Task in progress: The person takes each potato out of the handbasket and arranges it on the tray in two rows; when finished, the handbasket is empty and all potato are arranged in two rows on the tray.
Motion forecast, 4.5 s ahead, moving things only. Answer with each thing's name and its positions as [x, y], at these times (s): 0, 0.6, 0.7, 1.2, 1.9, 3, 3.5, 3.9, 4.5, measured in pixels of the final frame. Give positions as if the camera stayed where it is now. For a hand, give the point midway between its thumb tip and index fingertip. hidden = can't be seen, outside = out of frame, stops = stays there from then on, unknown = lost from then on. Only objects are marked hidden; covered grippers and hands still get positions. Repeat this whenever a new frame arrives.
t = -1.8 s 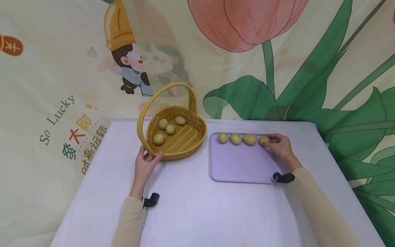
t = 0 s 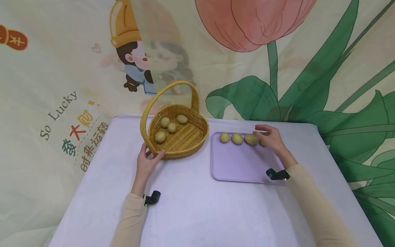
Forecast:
right hand: [254, 129] [239, 129] [235, 129] [219, 127] [198, 125] [166, 131] [160, 134] stops

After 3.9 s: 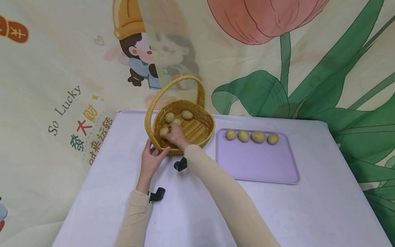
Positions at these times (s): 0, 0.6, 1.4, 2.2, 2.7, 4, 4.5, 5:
yellow-brown potato: [165, 132] [164, 131] [185, 129] [220, 141] [232, 150] [233, 157] stops
right hand: [165, 130] [164, 130] [184, 129] [220, 141] [232, 150] [234, 157] [234, 149] [224, 133]

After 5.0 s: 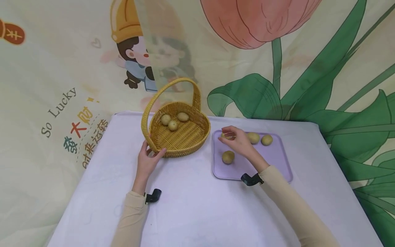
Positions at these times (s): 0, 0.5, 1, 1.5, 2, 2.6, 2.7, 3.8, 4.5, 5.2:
yellow-brown potato: [173, 126] [173, 126] [173, 126] [173, 125] [172, 125] [170, 126] [171, 126] [210, 133] [244, 149] [243, 160]
right hand: [219, 134] [192, 123] [174, 122] [173, 124] [171, 123] [170, 124] [171, 125] [210, 132] [245, 148] [244, 159]

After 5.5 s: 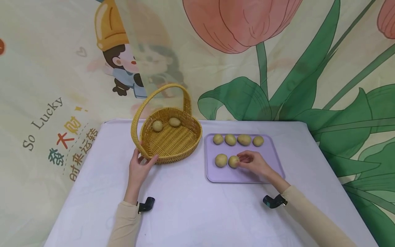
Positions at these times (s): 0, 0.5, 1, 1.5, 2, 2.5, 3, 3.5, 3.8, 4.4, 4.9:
right hand: [236, 161] [237, 154] [233, 145] [227, 142] [220, 139] [215, 136] [204, 130] [191, 126] [186, 125] [179, 122] [177, 119]

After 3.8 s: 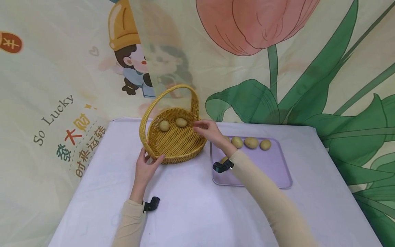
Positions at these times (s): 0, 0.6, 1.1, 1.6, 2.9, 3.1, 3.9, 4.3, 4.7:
right hand: [193, 126] [186, 122] [184, 120] [182, 120] [181, 124] [181, 124] [179, 128] [182, 128] [187, 127]

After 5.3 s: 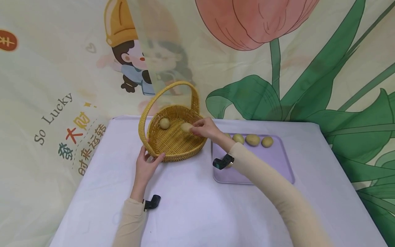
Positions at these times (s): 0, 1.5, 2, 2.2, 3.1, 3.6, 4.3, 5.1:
oval yellow-brown potato: [187, 128] [203, 139] [208, 143] [212, 143] [236, 145] [249, 148] [256, 158] [256, 163]
right hand: [190, 128] [206, 139] [212, 143] [215, 144] [241, 146] [254, 149] [261, 159] [261, 164]

